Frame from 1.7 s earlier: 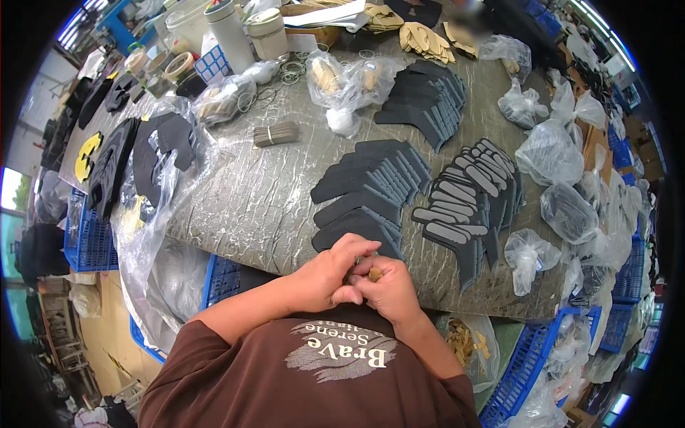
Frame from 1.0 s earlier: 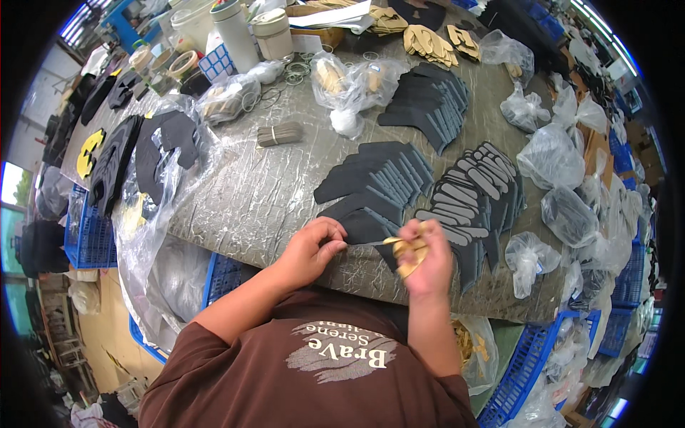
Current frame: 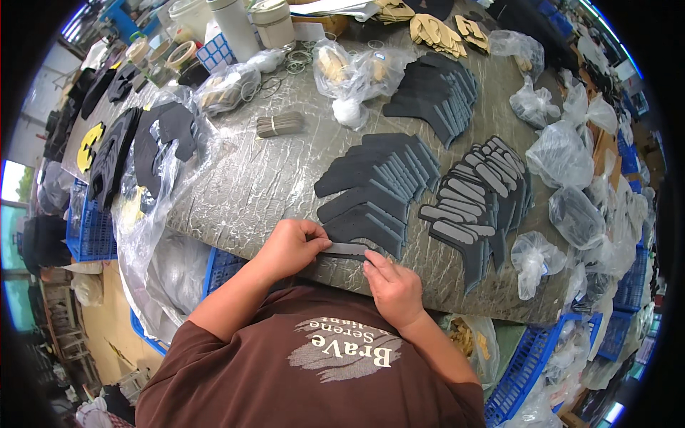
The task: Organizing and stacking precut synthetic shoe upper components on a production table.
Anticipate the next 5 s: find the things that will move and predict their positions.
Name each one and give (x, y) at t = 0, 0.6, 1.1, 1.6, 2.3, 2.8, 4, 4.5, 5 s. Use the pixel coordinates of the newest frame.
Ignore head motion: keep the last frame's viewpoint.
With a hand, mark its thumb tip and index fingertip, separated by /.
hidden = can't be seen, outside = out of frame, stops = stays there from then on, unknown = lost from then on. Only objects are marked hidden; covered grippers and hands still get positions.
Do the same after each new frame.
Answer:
gray adhesive strip: (345, 249) (354, 253) (452, 237) (452, 237) (452, 237) (452, 237) (452, 237) hidden hidden
black angled shoe piece: (359, 257) (378, 260) (472, 243) (473, 255) (473, 255) (473, 255) (473, 255) hidden hidden
gray adhesive strip: hidden hidden hidden hidden hidden (340, 227) (335, 230) (451, 228) (452, 230)
black angled shoe piece: hidden hidden (366, 234) (354, 224) (354, 224) (354, 224) (350, 236) (461, 241) (472, 250)
wad of tan backing paper: hidden hidden hidden hidden (371, 279) (406, 254) hidden hidden (375, 275)
left hand: (327, 244)/(324, 244) (325, 248)/(323, 243) (341, 263)/(349, 238) (369, 304)/(379, 240) (364, 278)/(372, 236) (318, 236)/(314, 236) (311, 227)/(308, 224) (349, 256)/(348, 221) (377, 304)/(385, 241)
right hand: (372, 275)/(369, 267) (377, 268)/(381, 257) (448, 252)/(448, 248) (346, 280)/(346, 276) (352, 270)/(353, 270) (413, 231)/(415, 228) (362, 255)/(361, 247) (459, 248)/(464, 239) (352, 276)/(354, 272)

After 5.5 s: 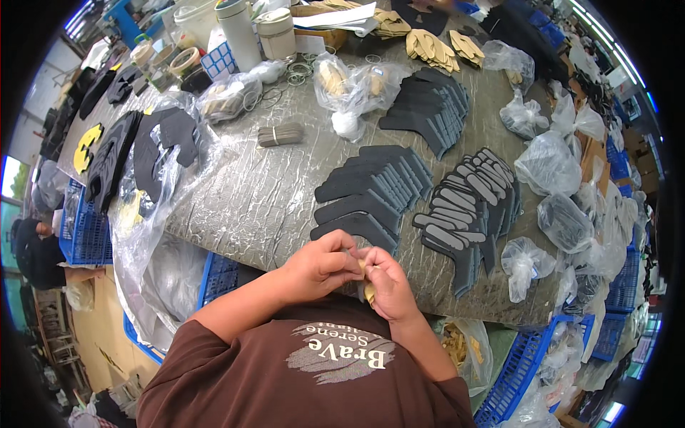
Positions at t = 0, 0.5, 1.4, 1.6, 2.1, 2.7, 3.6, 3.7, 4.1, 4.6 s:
gray adhesive strip: (359, 280) (322, 216) (330, 253) (331, 251) (406, 241) (441, 224) stops
black angled shoe piece: (360, 228) (351, 229) (345, 258) (344, 257) (423, 254) (459, 245) stops
gray adhesive strip: hidden hidden hidden hidden hidden hidden (348, 301) (353, 299) (334, 241) (337, 245)
wad of tan backing paper: (369, 289) hidden hidden hidden (447, 268) (370, 284) (367, 307) (364, 305) (397, 260) (401, 263)
left hand: (351, 277)/(356, 269) (297, 222)/(294, 220) (308, 255)/(305, 253) (310, 253)/(306, 251) (328, 248)/(334, 238) (356, 322)/(371, 239) (347, 272)/(355, 264) (344, 281)/(349, 274) (311, 239)/(310, 238) (318, 246)/(313, 247)
right hand: (367, 264)/(365, 265) (365, 250)/(362, 232) (361, 278)/(357, 268) (360, 278)/(357, 268) (426, 261)/(434, 247) (348, 286)/(343, 287) (353, 278)/(349, 278) (354, 275)/(348, 274) (382, 255)/(385, 248) (364, 270)/(361, 262)

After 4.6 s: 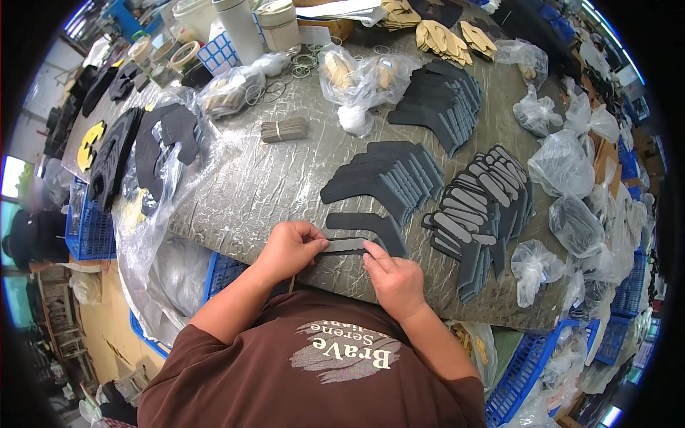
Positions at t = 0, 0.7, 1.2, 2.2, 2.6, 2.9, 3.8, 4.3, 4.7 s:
gray adhesive strip: (344, 245) (377, 250) (403, 244) (450, 234) stops
black angled shoe piece: (359, 251) (397, 261) (430, 254) (470, 250) stops
black angled shoe piece: (379, 225) (379, 225) (379, 225) (379, 225) (379, 225) (379, 225) (379, 225) (383, 276) (380, 277)
wad of tan backing paper: (410, 264) (416, 268) hidden hidden hidden hidden (433, 275) hidden hidden
left hand: (324, 244)/(320, 245) (344, 248)/(345, 235) (378, 261)/(390, 227) (359, 297)/(371, 226) (369, 317)/(379, 239) (373, 311)/(380, 244) (338, 256)/(338, 255) (344, 263)/(341, 262) (342, 261)/(340, 258)
right hand: (371, 269)/(368, 262) (396, 264)/(408, 245) (461, 242)/(474, 229) (354, 273)/(356, 268) (348, 283)/(350, 279) (345, 284)/(345, 286) (416, 266)/(421, 267) (384, 287)/(387, 285) (383, 287)/(387, 283)

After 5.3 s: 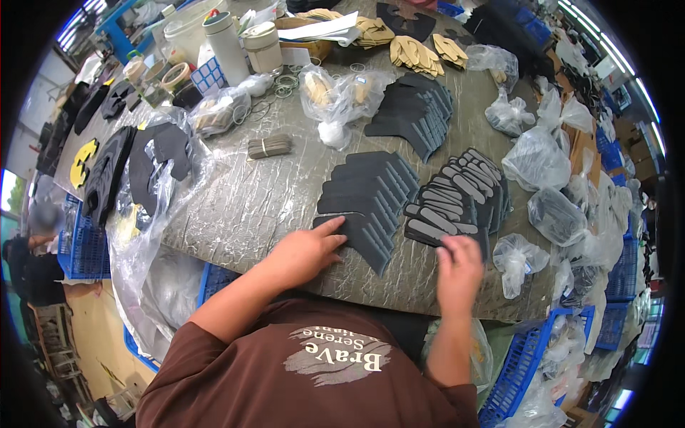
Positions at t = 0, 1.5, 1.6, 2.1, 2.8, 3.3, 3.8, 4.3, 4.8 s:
gray adhesive strip: hidden hidden hidden hidden (331, 281) (330, 231) (328, 253) (330, 257) (336, 257)
black angled shoe piece: (359, 238) (347, 240) (347, 240) (347, 240) (347, 240) (347, 240) (341, 256) (341, 259) (362, 262)
wad of tan backing paper: hidden hidden (357, 293) (353, 282) (356, 303) (415, 233) (404, 247) (393, 261) (382, 274)
left hand: (338, 260)/(344, 234) (362, 310)/(373, 256) (356, 283)/(366, 249) (350, 312)/(365, 244) (338, 251)/(349, 243) (300, 235)/(298, 237) (303, 250)/(301, 252) stops
right hand: (436, 253)/(441, 242) (335, 283)/(333, 283) (338, 280)/(337, 281) (332, 284)/(329, 283) (347, 272)/(344, 271) (400, 229)/(402, 226) (354, 275)/(354, 268) (354, 276)/(355, 274) (362, 269)/(368, 257)

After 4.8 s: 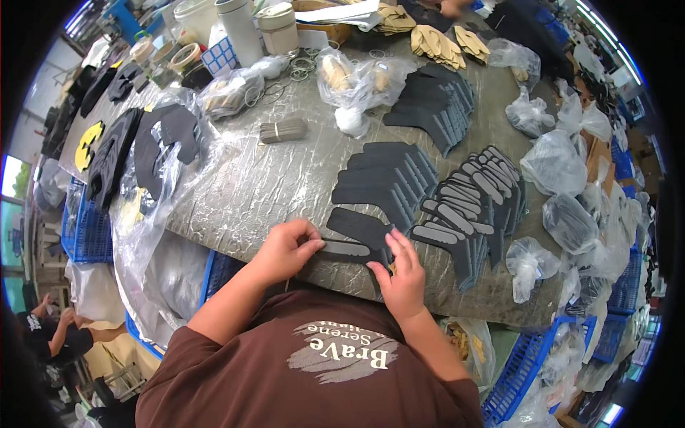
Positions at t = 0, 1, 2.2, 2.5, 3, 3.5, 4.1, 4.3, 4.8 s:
gray adhesive strip: (346, 248) (435, 237) (435, 237) (435, 237) (435, 237) (435, 237) hidden hidden hidden
black angled shoe piece: (375, 257) (458, 253) (458, 253) (458, 253) (458, 253) (458, 253) hidden hidden hidden
gray adhesive strip: hidden hidden (351, 233) (344, 243) (345, 246) (359, 253) (432, 244) stops
black angled shoe piece: (370, 230) (370, 230) (365, 251) (366, 256) (362, 258) (383, 263) (457, 259) stops
wad of tan backing paper: (393, 269) (373, 275) hidden hidden hidden (397, 275) (382, 283) stops
left hand: (317, 241)/(312, 240) (359, 308)/(368, 245) (326, 231)/(324, 235) (324, 236)/(320, 237) (325, 238)/(321, 239) (332, 245)/(324, 244) (380, 307)/(389, 249) (376, 307)/(385, 249) (372, 306)/(385, 253)
right hand: (372, 263)/(380, 251) (349, 275)/(347, 275) (372, 274)/(374, 270) (369, 276)/(369, 271) (370, 281)/(368, 275) (381, 270)/(386, 259) (362, 281)/(361, 274) (359, 279)/(357, 275) (356, 279)/(355, 280)

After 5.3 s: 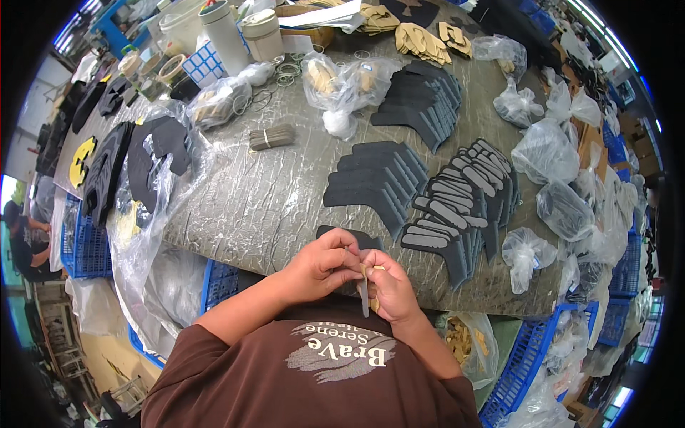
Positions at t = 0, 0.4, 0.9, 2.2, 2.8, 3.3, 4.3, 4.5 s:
gray adhesive strip: (364, 293) (343, 232) (346, 237) (438, 227) (432, 229) (426, 231) stops
black angled shoe piece: (362, 238) (362, 238) (364, 244) (455, 237) (415, 230) (447, 251) stops
black angled shoe piece: hidden hidden hidden (369, 228) (336, 244) (328, 244) (328, 244) (348, 245)
wad of tan backing paper: (374, 300) (397, 258) hidden hidden hidden (376, 274) (401, 255) hidden
left hand: (356, 276)/(363, 262) (318, 226)/(314, 227) (326, 230)/(321, 232) (348, 239)/(356, 219) (376, 281)/(380, 242) (375, 306)/(380, 237) (310, 235)/(308, 235) (307, 237)/(303, 238)
right hand: (367, 265)/(365, 266) (386, 253)/(388, 248) (367, 264)/(366, 255) (456, 237)/(461, 231) (418, 228)/(422, 229) (356, 272)/(352, 269) (399, 232)/(403, 234) (362, 252)/(364, 245)

